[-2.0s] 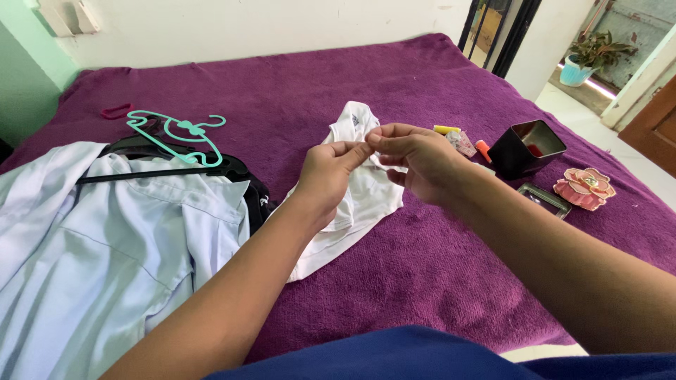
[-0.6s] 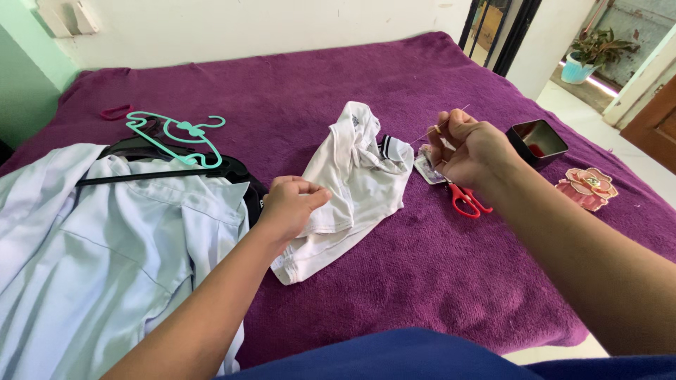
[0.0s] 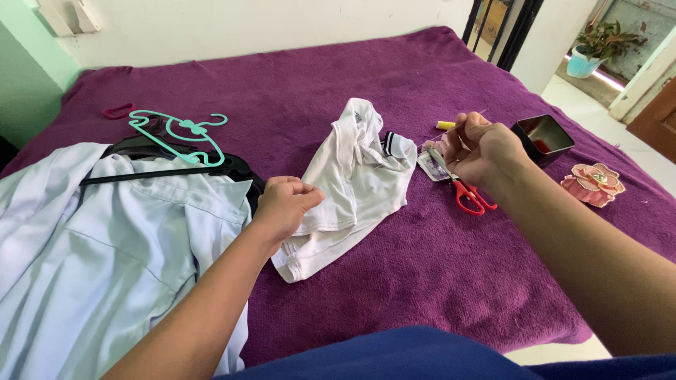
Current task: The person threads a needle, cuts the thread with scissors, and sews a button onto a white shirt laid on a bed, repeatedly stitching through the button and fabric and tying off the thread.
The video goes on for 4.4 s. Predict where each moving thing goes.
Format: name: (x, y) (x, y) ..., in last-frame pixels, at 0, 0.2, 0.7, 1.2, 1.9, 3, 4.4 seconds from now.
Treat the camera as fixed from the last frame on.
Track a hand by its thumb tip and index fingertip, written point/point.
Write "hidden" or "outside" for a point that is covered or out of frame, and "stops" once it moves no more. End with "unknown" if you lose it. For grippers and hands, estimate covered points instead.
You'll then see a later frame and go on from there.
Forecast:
white shirt with black-striped trim: (352, 188) (352, 188) (352, 188) (341, 198) (341, 194) (317, 207) (311, 227)
sewing needle with white thread: (476, 116) (478, 120) (436, 138) (424, 170) (399, 109) hidden (403, 83)
left hand: (322, 195)/(317, 198) (332, 196)/(328, 199) (357, 171)/(357, 163) (375, 164)/(382, 154) (363, 111)/(363, 120) (332, 119)/(330, 112) (354, 127)/(345, 128)
right hand: (469, 114)/(463, 116) (475, 123)/(466, 121) (436, 124)/(435, 128) (393, 129)/(399, 145) (384, 115)/(391, 106) (360, 96)/(373, 101) (381, 101)/(395, 93)

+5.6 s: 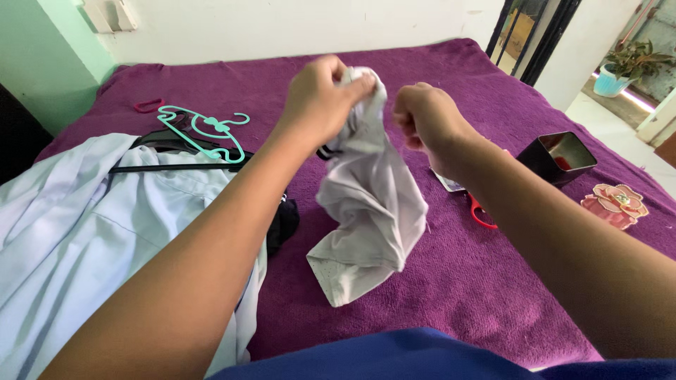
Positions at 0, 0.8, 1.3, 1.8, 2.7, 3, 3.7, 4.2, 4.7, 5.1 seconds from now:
white shirt with black-striped trim: (368, 195) (377, 167) (385, 172) (371, 172) (365, 194) (374, 185) (376, 189) (380, 178) (383, 171) (345, 174)
left hand: (376, 77)/(350, 84) (340, 63)/(338, 80) (347, 72)/(340, 81) (335, 58)/(328, 66) (368, 110)/(361, 111) (358, 148)/(359, 121) (354, 110)/(369, 126) (364, 97)/(382, 118) (333, 151)/(352, 166) (257, 102)/(335, 104)
right hand: (394, 107)/(401, 112) (412, 104)/(396, 118) (395, 89)/(409, 109) (391, 160)/(415, 140) (368, 130)/(383, 123) (405, 109)/(402, 110) (432, 132)/(434, 148) (380, 143)/(396, 130) (450, 76)/(451, 77) (432, 132)/(432, 142)

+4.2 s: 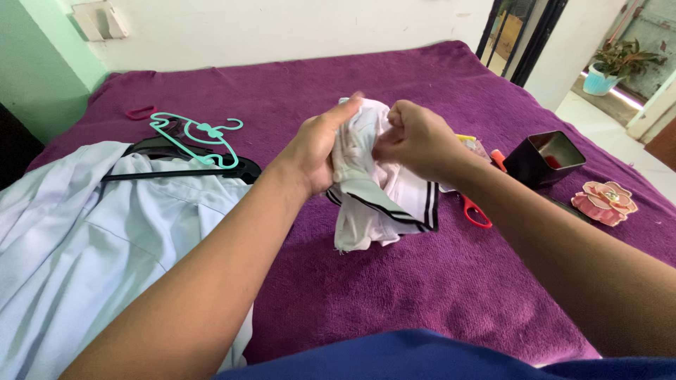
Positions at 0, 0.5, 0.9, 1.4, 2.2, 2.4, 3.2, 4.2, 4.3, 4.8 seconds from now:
white shirt with black-striped trim: (375, 182) (377, 174) (340, 178) (363, 179) (335, 161) (336, 170) (366, 171) (373, 187) (373, 187) (375, 200)
sewing needle with white thread: hidden hidden (446, 139) (439, 119) (398, 157) (403, 150) hidden (416, 90) (415, 88) (405, 98)
left hand: (357, 101)/(375, 121) (327, 155)/(347, 169) (250, 108)/(328, 108) (317, 145)/(341, 158) (267, 76)/(341, 81) (277, 86)/(341, 95) (332, 137)/(353, 141) (349, 115)/(325, 113) (362, 115)/(341, 125) (383, 150)/(374, 146)
right hand: (374, 146)/(390, 133) (441, 79)/(443, 81) (426, 134)/(426, 144) (412, 124)/(427, 130) (379, 168)/(389, 163) (387, 159)/(396, 161) (428, 93)/(446, 96) (391, 120)/(415, 110) (390, 120)/(413, 107) (389, 145)/(416, 117)

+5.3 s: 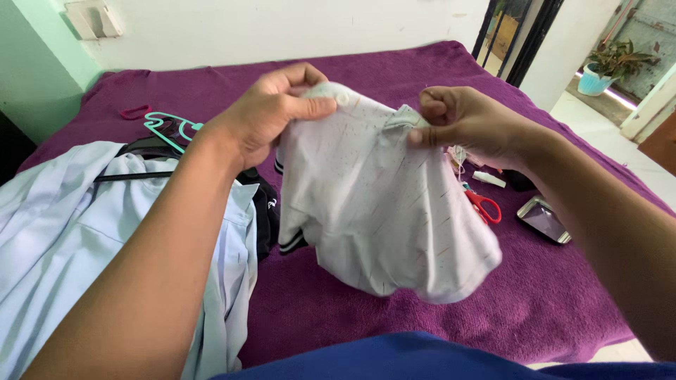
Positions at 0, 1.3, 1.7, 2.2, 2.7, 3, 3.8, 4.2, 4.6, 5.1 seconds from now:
sewing needle with white thread: (431, 96) (415, 79) (419, 76) (406, 105) (379, 120) (376, 121) (375, 125) (374, 128) (375, 131) (365, 135)
left hand: (333, 107)/(330, 98) (370, 121)/(373, 127) (371, 126)/(376, 137) (362, 123)/(369, 140) (360, 120)/(368, 136) (361, 120)/(368, 133) (370, 121)/(367, 129) (370, 124)/(367, 132) (375, 127)/(368, 132) (371, 125)/(368, 138)
right hand: (409, 139)/(446, 119) (396, 125)/(423, 97) (395, 125)/(423, 99) (415, 102)/(406, 128) (388, 124)/(387, 121) (386, 121)/(386, 114) (385, 126)/(386, 116) (383, 129)/(385, 119) (384, 133)/(388, 125) (367, 146)/(378, 113)

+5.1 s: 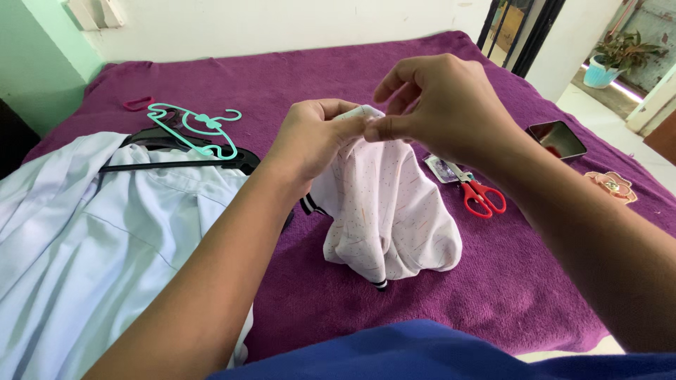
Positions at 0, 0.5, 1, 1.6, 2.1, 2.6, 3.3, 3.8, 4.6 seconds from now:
sewing needle with white thread: (370, 122) (370, 118) (375, 121) (390, 103) hidden hidden (432, 102) (459, 107) (394, 129)
left hand: (376, 113)/(372, 126) (366, 118)/(363, 121) (371, 121)/(369, 124) (370, 125)/(369, 126) (374, 126)/(373, 126) (381, 132)/(379, 128) (372, 137)/(372, 134) (365, 142)/(368, 140) (369, 141)/(375, 138)
right hand: (372, 134)/(383, 100) (376, 120)/(373, 102) (379, 126)/(381, 118) (396, 102)/(397, 108) (395, 78)/(379, 108) (387, 119)/(380, 138) (446, 94)/(431, 102) (463, 86)/(460, 91) (393, 124)/(397, 146)

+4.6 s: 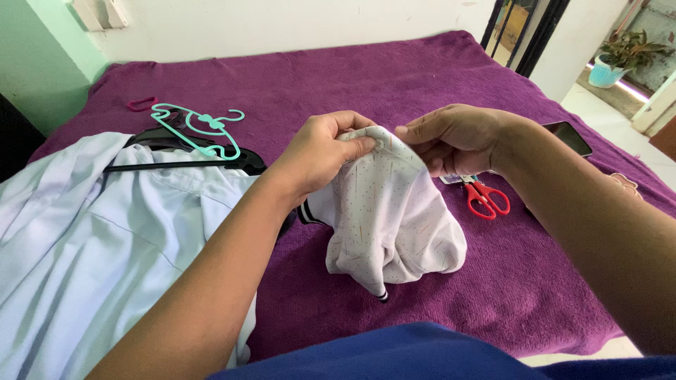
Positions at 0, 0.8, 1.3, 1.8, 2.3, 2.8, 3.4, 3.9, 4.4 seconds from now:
sewing needle with white thread: (399, 131) (407, 120) (401, 106) (379, 115) (371, 120) (418, 84) hidden hidden hidden
left hand: (374, 144)/(380, 140) (379, 146)/(384, 142) (381, 144)/(386, 142) (372, 135)/(364, 132) (372, 131)/(359, 131) (372, 132)/(374, 133) (372, 132)/(381, 133) (380, 134)/(382, 131) (375, 137)/(377, 134)
right hand: (398, 126)/(402, 148) (412, 104)/(412, 122) (405, 98)/(393, 122) (381, 127)/(381, 123) (374, 123)/(371, 121) (426, 78)/(420, 90) (407, 105)/(399, 99) (379, 142)/(372, 136) (390, 147)/(378, 143)

